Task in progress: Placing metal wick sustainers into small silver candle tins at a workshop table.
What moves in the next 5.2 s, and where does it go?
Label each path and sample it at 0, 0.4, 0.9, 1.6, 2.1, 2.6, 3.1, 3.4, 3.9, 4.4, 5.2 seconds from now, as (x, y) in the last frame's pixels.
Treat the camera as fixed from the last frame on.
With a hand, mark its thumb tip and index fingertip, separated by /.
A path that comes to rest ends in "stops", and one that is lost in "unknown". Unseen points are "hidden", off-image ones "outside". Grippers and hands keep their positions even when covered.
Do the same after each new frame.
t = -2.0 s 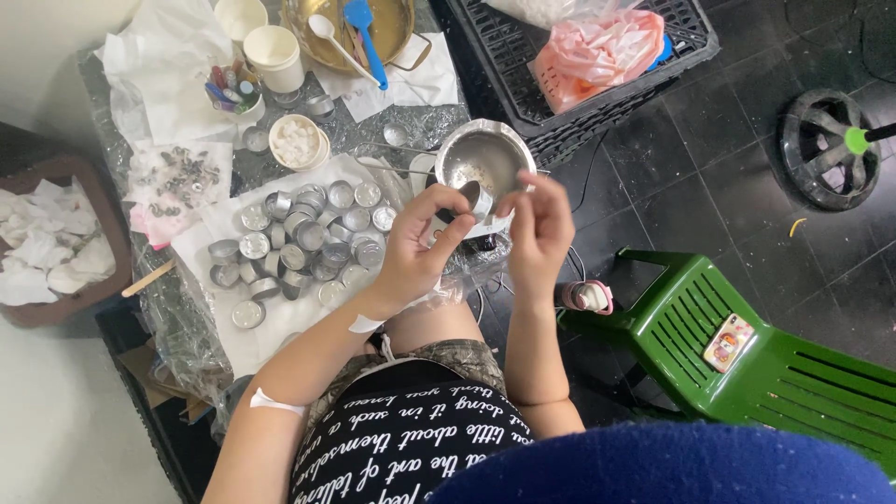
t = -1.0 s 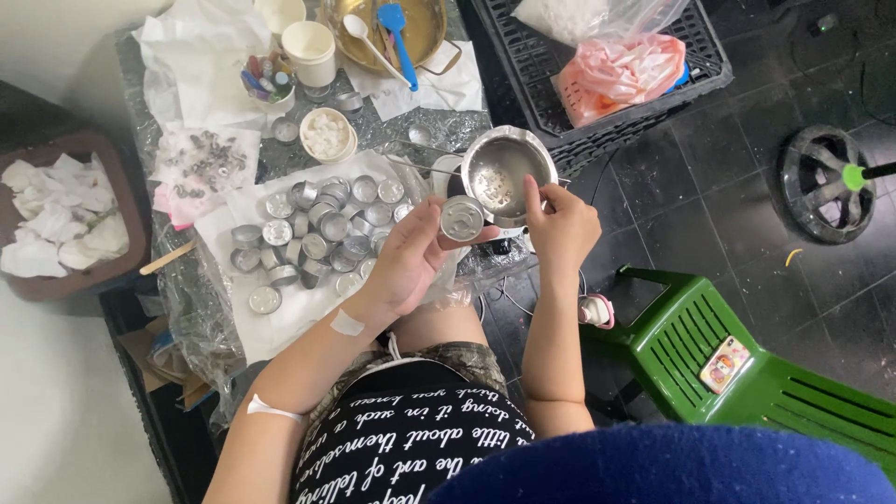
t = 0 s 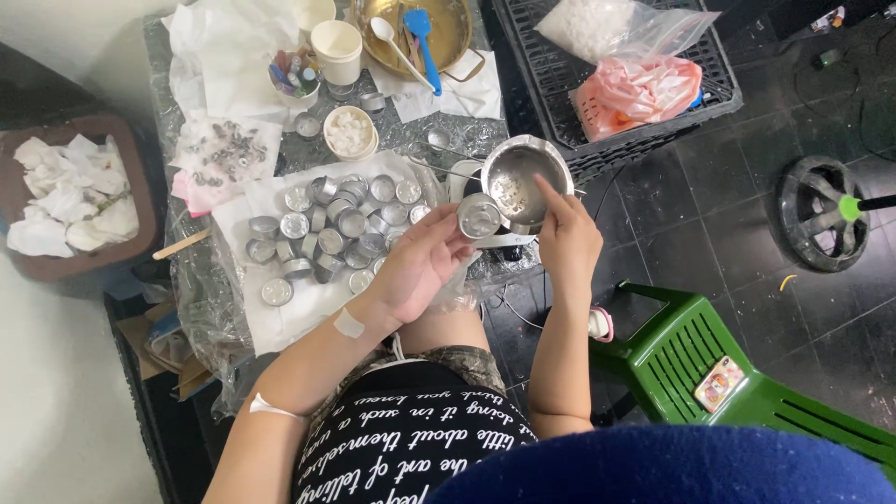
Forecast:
small silver candle tin: (479, 217) (487, 195) (526, 188) (523, 183) (530, 185) (513, 167) (498, 180) hidden hidden hidden hidden
small silver candle tin: (308, 125) (308, 125) (308, 125) (308, 125) (308, 125) (308, 125) (308, 125) (308, 125) (309, 129) (344, 177) (527, 203)
left hand: (445, 218)/(467, 211) (456, 194)/(481, 194) (503, 192)/(512, 192) (507, 197)/(513, 192) (514, 200)/(519, 196) (490, 174)/(499, 169) (486, 194)/(489, 190) (385, 232)/(382, 221) (310, 146)/(309, 130) (338, 195)/(340, 170) (507, 218)/(516, 205)
right hand: (552, 209)/(539, 177) (554, 201)/(558, 193) (541, 217)/(543, 210) (534, 206)/(540, 201) (538, 205)/(542, 202) (552, 219)/(548, 179) (553, 206)/(557, 197) (551, 203)/(564, 219) (553, 209)/(553, 199) (524, 211)/(525, 199) (540, 235)/(545, 223)

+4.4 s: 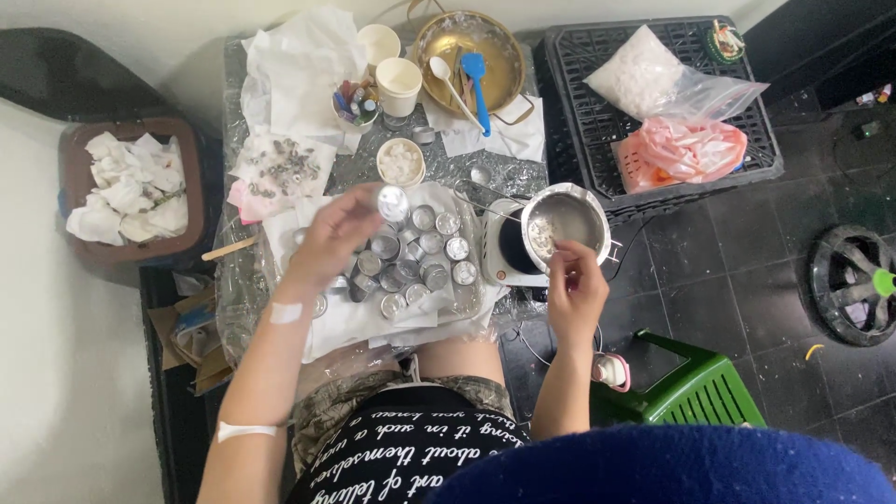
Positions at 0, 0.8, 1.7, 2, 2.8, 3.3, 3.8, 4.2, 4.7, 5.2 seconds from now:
small silver candle tin: (391, 204) (565, 250) (573, 252) (577, 256) (581, 252) (570, 250) (570, 245) (568, 242) (563, 239) (570, 249)
left hand: (381, 219)/(385, 196) (540, 261)/(550, 249) (547, 252)/(555, 255) (549, 257)/(557, 259) (550, 267)/(552, 257) (537, 242)/(551, 247) (537, 241)/(551, 241) (536, 240)/(548, 243) (540, 243)/(552, 241) (544, 255)/(553, 259)
right hand: (557, 255)/(559, 244) (571, 281)/(578, 270) (581, 278)/(587, 268) (574, 280)/(578, 272) (578, 281)/(584, 276) (575, 281)/(579, 273) (590, 265)/(594, 248) (592, 256)/(597, 250) (577, 272)/(584, 268) (573, 272)/(580, 270)

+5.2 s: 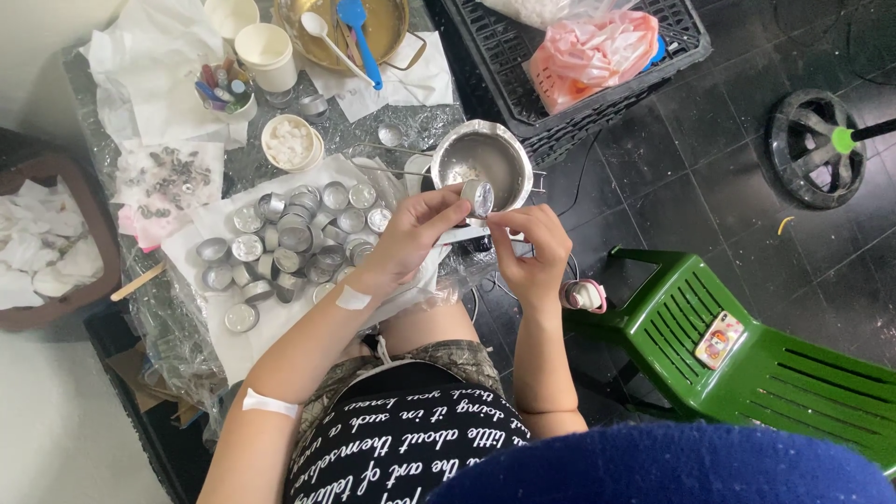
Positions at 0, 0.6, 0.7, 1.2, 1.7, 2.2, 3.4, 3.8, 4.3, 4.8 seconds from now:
small silver candle tin: (477, 197) (469, 181) (470, 180) hidden hidden hidden hidden hidden hidden hidden
small silver candle tin: (314, 104) (314, 104) (314, 104) (314, 104) hidden hidden (465, 192) (469, 195) (474, 202) (476, 187)
left hand: (462, 209)/(474, 211) (468, 199)/(466, 205) (469, 198)/(466, 203) (344, 254)/(338, 234) (326, 109)/(316, 104) (321, 101)/(313, 98) (451, 204)/(457, 202) (456, 203)/(458, 205) (466, 204)/(469, 211) (467, 190)/(475, 194)
right hand: (491, 221)/(494, 217) (500, 198)/(502, 182) (481, 205)/(488, 191) (502, 190)/(506, 180) (483, 180)/(493, 184) (491, 180)/(491, 171) (495, 214)/(493, 205) (497, 208)/(496, 201) (499, 201)/(499, 196) (515, 197)/(511, 161)

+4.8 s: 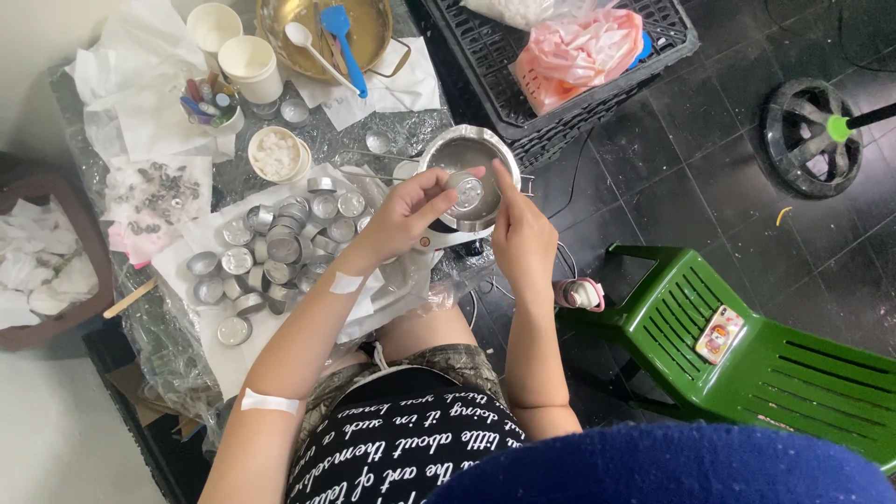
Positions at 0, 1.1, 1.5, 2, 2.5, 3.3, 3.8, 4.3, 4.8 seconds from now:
left hand: (453, 195)/(462, 199) (465, 222)/(456, 214) (473, 225)/(454, 211) (468, 208)/(454, 196) (463, 203)/(456, 192) (468, 209)/(459, 205) (473, 212)/(457, 210) (470, 212)/(455, 209) (462, 215)/(451, 214)
right hand: (502, 200)/(496, 164) (499, 209)/(498, 196) (487, 210)/(487, 202) (485, 182)/(500, 179) (476, 207)/(477, 199) (475, 213)/(480, 205) (478, 213)/(481, 199) (477, 214)/(479, 198) (485, 197)/(489, 181)

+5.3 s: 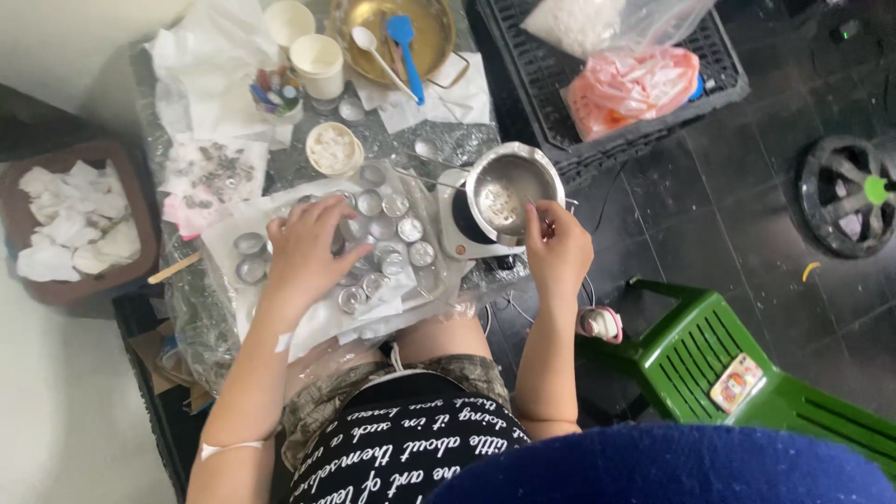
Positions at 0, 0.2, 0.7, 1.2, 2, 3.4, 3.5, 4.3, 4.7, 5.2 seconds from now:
small silver candle tin: (351, 109) (351, 109) (406, 140) (472, 176) (510, 196) (507, 188) (506, 182) stops
left hand: (362, 245)/(347, 215) (338, 147)/(339, 138) (370, 98)/(367, 99) (446, 173)/(453, 154) (487, 198)/(494, 192) (497, 199)/(504, 195) (495, 193)/(501, 191) (500, 193)/(507, 187) (495, 182)/(507, 182) (497, 186)/(504, 181)
right hand: (530, 206)/(537, 208) (529, 202)/(528, 195) (527, 209)/(524, 197) (516, 222)/(519, 210) (516, 229)/(515, 218) (522, 211)/(524, 202) (528, 209)/(528, 197) (513, 197)/(522, 197) (544, 192)/(546, 179) (519, 210)/(520, 184)

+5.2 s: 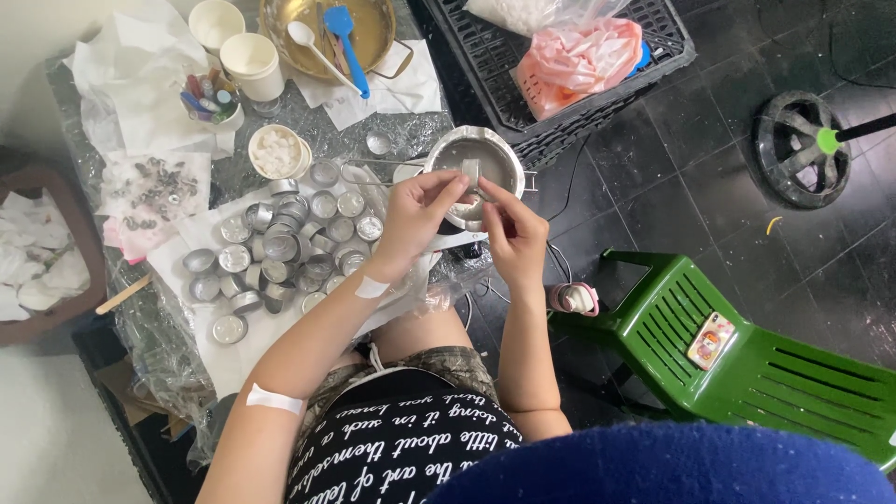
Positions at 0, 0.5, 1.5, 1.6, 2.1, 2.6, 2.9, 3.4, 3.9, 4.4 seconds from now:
steel melting pot with wire handle: (473, 175) (473, 175) (473, 175) (473, 175) (473, 175) (473, 175) (473, 175) (477, 174) (464, 189) (459, 192)
left hand: (461, 183)/(469, 177) (471, 199)/(474, 191) (469, 197)/(472, 187) (468, 196)/(472, 185) (472, 195)/(475, 186) (470, 197)/(473, 188) (468, 188)/(473, 178) (457, 179)/(471, 179) (447, 175)/(459, 178) (442, 174)/(453, 179)
right hand: (487, 205)/(485, 180) (489, 205)/(486, 187) (491, 202)/(486, 181) (492, 203)/(488, 180) (483, 199)/(486, 172) (487, 195)/(483, 173) (500, 183)/(496, 177) (464, 205)/(479, 209) (463, 199)/(474, 207) (504, 196)/(499, 174)

